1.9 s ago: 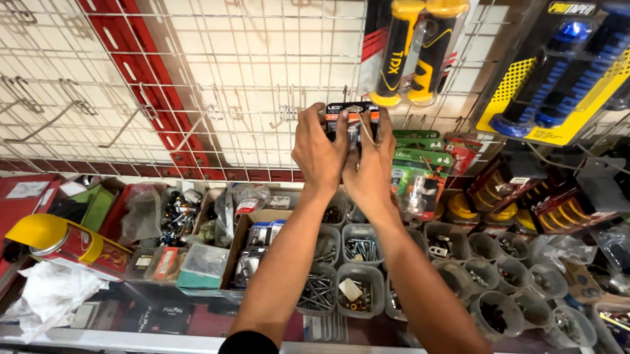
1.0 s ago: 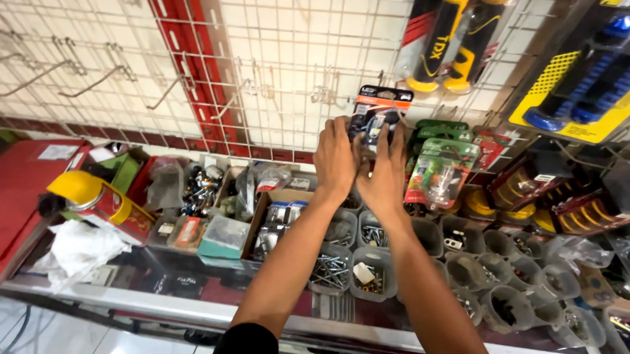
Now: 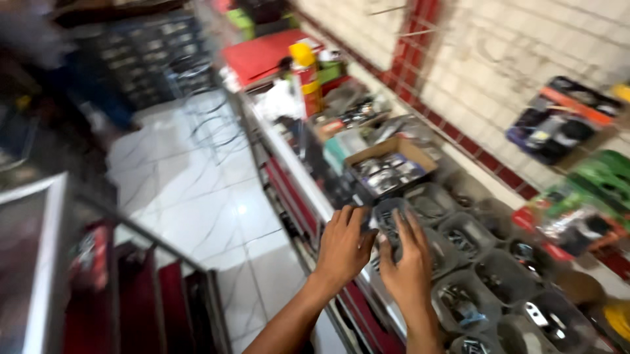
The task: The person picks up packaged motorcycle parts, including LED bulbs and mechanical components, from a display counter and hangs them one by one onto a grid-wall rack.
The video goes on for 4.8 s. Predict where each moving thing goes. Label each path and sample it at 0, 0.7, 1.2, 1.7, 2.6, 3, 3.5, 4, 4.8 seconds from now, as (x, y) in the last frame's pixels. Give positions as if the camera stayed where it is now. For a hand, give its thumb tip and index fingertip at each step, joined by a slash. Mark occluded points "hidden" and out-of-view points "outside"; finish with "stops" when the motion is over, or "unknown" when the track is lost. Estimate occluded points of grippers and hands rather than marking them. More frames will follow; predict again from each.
left hand: (374, 233)/(369, 210) outside outside outside outside outside outside outside outside
right hand: (385, 238)/(396, 210) outside outside outside outside outside outside outside outside

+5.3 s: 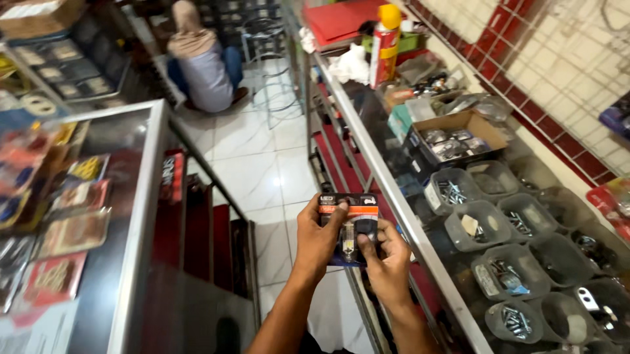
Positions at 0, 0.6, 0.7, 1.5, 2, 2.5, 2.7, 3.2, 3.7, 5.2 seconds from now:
black and orange LED bulb pack: (348, 229) (345, 129) (353, 122) (618, 38) outside outside outside outside outside (589, 65)
left hand: (345, 203)/(344, 206) (366, 144)/(363, 148) (378, 142)/(376, 145) outside outside outside outside outside outside (343, 164)/(337, 141)
right hand: (361, 234)/(362, 223) (374, 162)/(378, 160) (387, 154)/(393, 153) outside outside outside outside outside outside (354, 176)/(374, 145)

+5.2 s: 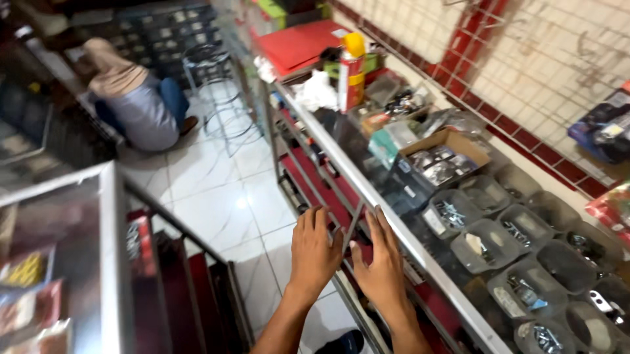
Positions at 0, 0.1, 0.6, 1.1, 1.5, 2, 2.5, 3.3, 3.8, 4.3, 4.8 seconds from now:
left hand: (339, 232)/(327, 208) (321, 249)/(309, 225) (260, 349)/(233, 334) outside outside outside outside outside outside outside outside
right hand: (354, 245)/(370, 209) (339, 261)/(351, 223) (275, 350)/(271, 305) outside outside outside outside outside outside outside outside

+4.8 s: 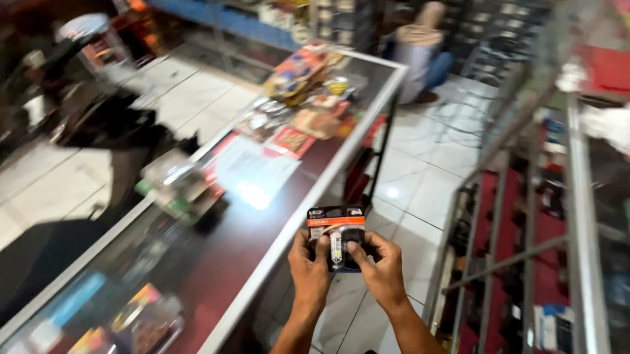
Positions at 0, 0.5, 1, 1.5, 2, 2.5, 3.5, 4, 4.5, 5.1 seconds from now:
black and orange LED bulb pack: (337, 238) (506, 216) outside outside outside outside outside outside outside outside
left hand: (325, 233)/(327, 236) (479, 213)/(476, 216) outside/(629, 249) outside outside outside outside outside outside outside
right hand: (348, 241)/(347, 240) (506, 225)/(496, 225) outside outside outside outside outside outside outside outside

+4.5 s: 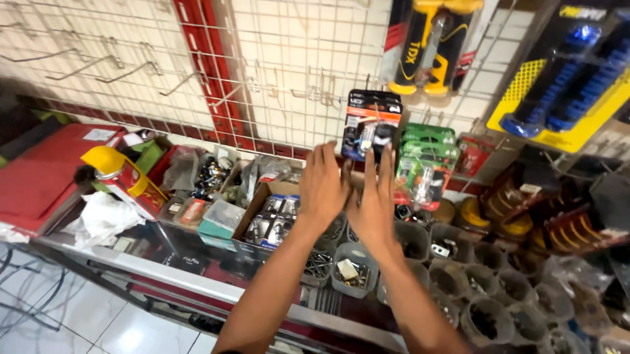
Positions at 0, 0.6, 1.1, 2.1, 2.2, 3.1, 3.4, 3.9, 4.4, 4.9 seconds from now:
left hand: (347, 163)/(333, 144) (330, 273)/(318, 246) outside unknown
right hand: (357, 192)/(372, 151) (346, 286)/(338, 248) outside unknown

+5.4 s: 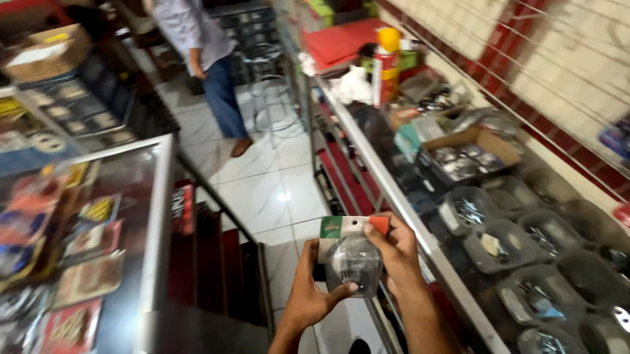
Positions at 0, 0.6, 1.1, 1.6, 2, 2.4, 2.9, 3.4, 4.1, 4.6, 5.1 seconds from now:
green, white and red blister pack marked HP: (352, 256) (480, 202) (511, 135) (538, 51) (567, 32) (569, 38) (583, 46) (595, 35) (593, 40) (595, 50) (595, 50)
left hand: (359, 285)/(332, 240) (465, 209)/(459, 186) (523, 123)/(523, 121) (570, 21)/(577, 19) outside outside (616, 20)/(616, 19) (623, 8)/(607, 1) (589, 28)/(575, 18) (529, 80)/(529, 55) (428, 144)/(427, 116)
right hand: (367, 226)/(368, 221) (504, 197)/(500, 195) (535, 138)/(542, 138) (584, 40)/(593, 36) (618, 8)/(621, 9) (621, 13)/(624, 14) (616, 37)/outside (568, 67)/(611, 26) (552, 78)/(601, 29) (520, 108)/(569, 64) (432, 161)/(449, 129)

